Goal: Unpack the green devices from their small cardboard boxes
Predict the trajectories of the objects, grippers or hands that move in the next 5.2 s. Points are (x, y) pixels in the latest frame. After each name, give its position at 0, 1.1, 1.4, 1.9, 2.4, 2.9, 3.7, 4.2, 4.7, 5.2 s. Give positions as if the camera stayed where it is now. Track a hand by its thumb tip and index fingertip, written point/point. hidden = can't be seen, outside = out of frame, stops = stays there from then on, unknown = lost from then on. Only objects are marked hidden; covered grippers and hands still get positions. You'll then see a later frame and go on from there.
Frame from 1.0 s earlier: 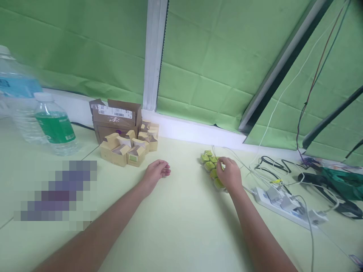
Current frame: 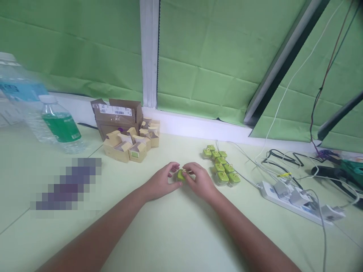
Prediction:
green plastic device cap: (181, 175) (181, 178) (180, 180) (180, 184) (192, 173) (196, 174) (192, 176) (193, 178) (191, 178) (193, 175)
clear plastic device cup: hidden (177, 182) (174, 183) (175, 185) (177, 182) (175, 175) hidden hidden hidden hidden
left hand: (182, 183)/(181, 169) (184, 186)/(182, 165) (183, 190)/(184, 166) (185, 196)/(187, 172) (184, 191)/(184, 171) (187, 181)/(184, 165) (187, 184)/(195, 175) (189, 184)/(194, 181) (187, 183)/(191, 183) (189, 183)/(189, 177)
right hand: (186, 173)/(183, 172) (188, 185)/(183, 177) (186, 182)/(184, 175) (184, 180)/(182, 181) (195, 167)/(194, 171) (193, 175)/(194, 171) (187, 178)/(182, 171) (189, 178)/(182, 174) (188, 180)/(183, 175) (191, 177)/(186, 171)

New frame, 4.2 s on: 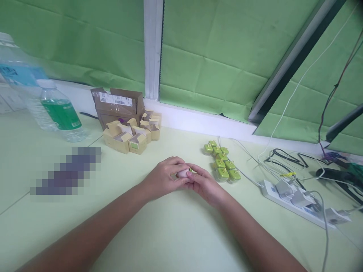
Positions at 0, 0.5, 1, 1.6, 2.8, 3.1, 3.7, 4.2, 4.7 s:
green plastic device cap: (191, 172) (189, 172) (191, 168) (200, 164) (194, 167) (186, 177) (184, 174) stops
pale pink rounded insert: (183, 174) (182, 174) (185, 172) (184, 177) (160, 169) (154, 166) stops
left hand: (188, 178)/(192, 175) (185, 176)/(189, 177) (187, 177)/(188, 171) (187, 182)/(186, 179) (166, 159)/(164, 160) (182, 184)/(194, 167) (185, 181)/(188, 168) (187, 181)/(188, 168) (189, 182)/(189, 169)
right hand: (188, 172)/(181, 167) (186, 173)/(181, 168) (189, 170)/(185, 165) (197, 160)/(198, 158) (190, 168)/(192, 162) (188, 185)/(184, 170) (191, 167)/(190, 171) (190, 171)/(191, 173) (189, 172)/(190, 172)

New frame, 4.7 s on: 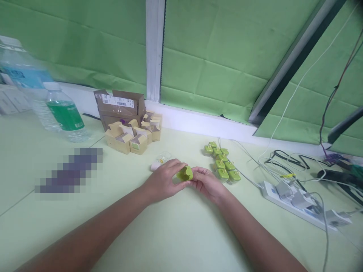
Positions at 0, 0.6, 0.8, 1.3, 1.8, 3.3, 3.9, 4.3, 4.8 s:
green plastic device cap: (185, 174) (181, 170) (185, 168) (186, 169) (194, 167) (179, 164) stops
small yellow loop clip: hidden hidden hidden hidden (175, 167) (167, 173) stops
left hand: (189, 182)/(189, 170) (184, 177)/(184, 164) (182, 174)/(187, 167) (182, 174)/(186, 174) (173, 165)/(174, 167) (145, 154)/(131, 159) (143, 149)/(139, 149) (150, 153)/(144, 153) (164, 172)/(170, 172)
right hand: (189, 172)/(190, 172) (189, 171)/(187, 169) (189, 170)/(188, 168) (187, 174)/(188, 168) (198, 166)/(194, 164) (197, 166)/(209, 169) (200, 166)/(198, 167) (205, 170)/(205, 169) (197, 173)/(188, 172)

